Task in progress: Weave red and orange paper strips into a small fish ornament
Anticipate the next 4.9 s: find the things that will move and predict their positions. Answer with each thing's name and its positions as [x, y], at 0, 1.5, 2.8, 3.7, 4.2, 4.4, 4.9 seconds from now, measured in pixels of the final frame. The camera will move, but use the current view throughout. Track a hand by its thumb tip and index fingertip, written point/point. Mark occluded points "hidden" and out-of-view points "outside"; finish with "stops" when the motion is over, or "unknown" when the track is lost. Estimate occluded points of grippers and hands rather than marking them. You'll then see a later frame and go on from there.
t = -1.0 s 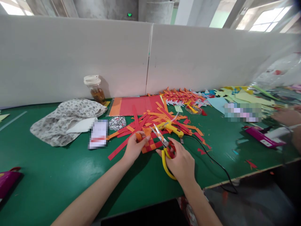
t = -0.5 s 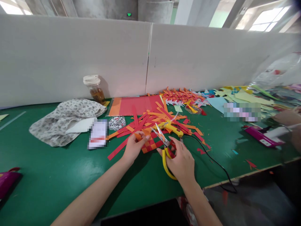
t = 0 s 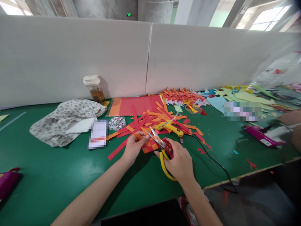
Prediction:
scissors with yellow and red handles: [164, 149] [163, 149] [162, 149] [172, 140] [165, 135] [172, 128] [178, 134]
red and orange woven paper fish: [149, 143] [148, 143] [148, 144] [148, 142] [150, 151] [148, 137] [153, 122]
left hand: [150, 135]/[147, 137] [151, 138]/[147, 137] [151, 137]/[148, 137] [150, 137]/[145, 134] [157, 151]/[154, 139] [154, 142]/[148, 134] [142, 130]/[142, 130]
right hand: [159, 151]/[166, 139] [159, 152]/[164, 140] [159, 153]/[164, 140] [167, 143]/[171, 133] [156, 140]/[157, 130] [160, 131]/[164, 123] [165, 133]/[169, 132]

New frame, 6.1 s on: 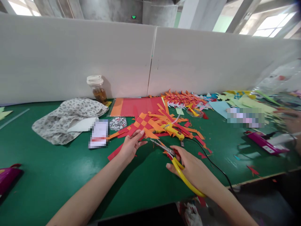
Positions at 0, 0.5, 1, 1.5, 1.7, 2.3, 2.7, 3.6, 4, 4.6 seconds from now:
scissors with yellow and red handles: [174, 159] [169, 156] [169, 155] [173, 154] [173, 150] stops
left hand: [143, 131]/[141, 132] [148, 135]/[147, 135] [149, 136]/[148, 135] [149, 136]/[146, 135] stops
right hand: [168, 163]/[171, 149] [163, 162]/[167, 144] [162, 161]/[167, 145] [164, 157]/[162, 150] [167, 151]/[165, 155] [171, 148]/[166, 156] [171, 147]/[165, 155] [171, 148]/[166, 157] [170, 147]/[167, 157] [168, 148]/[172, 157]

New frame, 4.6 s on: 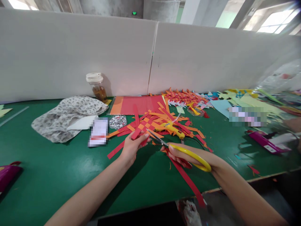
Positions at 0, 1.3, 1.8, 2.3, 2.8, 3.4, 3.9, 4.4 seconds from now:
scissors with yellow and red handles: [174, 149] [173, 149] [173, 149] [173, 149] [171, 149] [157, 150] [159, 148] [159, 148]
red and orange woven paper fish: [145, 124] [145, 124] [146, 124] [145, 125] [136, 120] [136, 126] [140, 132] [139, 131]
left hand: [149, 135]/[145, 133] [149, 134]/[146, 133] [148, 134]/[146, 133] [149, 134]/[146, 133] [139, 128]/[137, 127] [146, 134]/[142, 132] [150, 137]/[149, 136] [149, 134]/[149, 136]
right hand: [168, 147]/[172, 156] [167, 148]/[167, 155] [165, 148]/[167, 155] [165, 150]/[167, 155] [163, 151]/[164, 145] [150, 152]/[158, 140] [154, 149]/[161, 139] [151, 152]/[161, 140]

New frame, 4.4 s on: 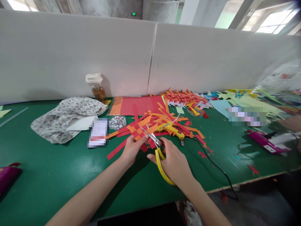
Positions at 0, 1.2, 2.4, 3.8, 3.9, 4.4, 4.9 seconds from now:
scissors with yellow and red handles: [159, 148] [170, 144] [173, 142] [169, 144] [170, 144] [172, 145] [181, 142]
red and orange woven paper fish: [138, 131] [136, 130] [140, 132] [144, 136] [144, 135] [147, 144] [150, 145]
left hand: [148, 135]/[148, 136] [145, 131]/[144, 136] [151, 141]/[147, 137] [157, 149]/[153, 140] [157, 148]/[153, 138] [146, 134]/[144, 134] [147, 135]/[144, 136]
right hand: [150, 153]/[160, 140] [161, 144]/[165, 138] [161, 146]/[166, 138] [157, 148]/[167, 137] [157, 148]/[166, 138] [160, 148]/[169, 138] [168, 143]/[178, 136]

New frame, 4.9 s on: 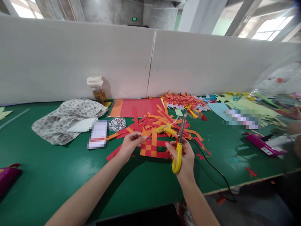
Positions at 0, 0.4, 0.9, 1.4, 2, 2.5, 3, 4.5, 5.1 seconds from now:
scissors with yellow and red handles: [179, 144] [179, 144] [180, 144] [168, 146] [170, 149] [164, 148] [158, 149] stops
red and orange woven paper fish: [149, 146] [149, 147] [152, 148] [153, 146] [153, 153] [147, 135] [149, 142] [148, 147] [149, 147]
left hand: [146, 137]/[143, 138] [146, 137]/[143, 138] [152, 145]/[150, 139] [151, 154]/[155, 152] [150, 142]/[150, 142] [142, 132]/[140, 132] [146, 137]/[146, 137] [147, 137]/[148, 139] [149, 140]/[150, 142]
right hand: [167, 144]/[176, 138] [167, 144]/[176, 138] [168, 144]/[177, 137] [158, 149]/[166, 139] [158, 151]/[166, 140] [157, 149]/[166, 137] [152, 150]/[161, 140] stops

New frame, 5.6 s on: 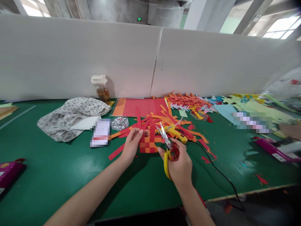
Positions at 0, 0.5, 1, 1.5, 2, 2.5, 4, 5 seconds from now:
scissors with yellow and red handles: [169, 148] [163, 149] [161, 150] [161, 150] [161, 150] [162, 150] [161, 151] [171, 147]
red and orange woven paper fish: [148, 143] [146, 144] [148, 147] stops
left hand: [143, 131]/[142, 134] [147, 135]/[144, 134] [152, 139]/[149, 141] [153, 140]/[150, 141] [152, 139]/[150, 141] [154, 140]/[151, 141] [153, 140]/[150, 141] [152, 138]/[149, 139]
right hand: [162, 149]/[171, 140] [159, 150]/[166, 139] [158, 152]/[164, 140] [157, 153]/[163, 138] [157, 153]/[164, 137] [157, 153]/[164, 137] [157, 153]/[161, 143] [164, 147]/[170, 140]

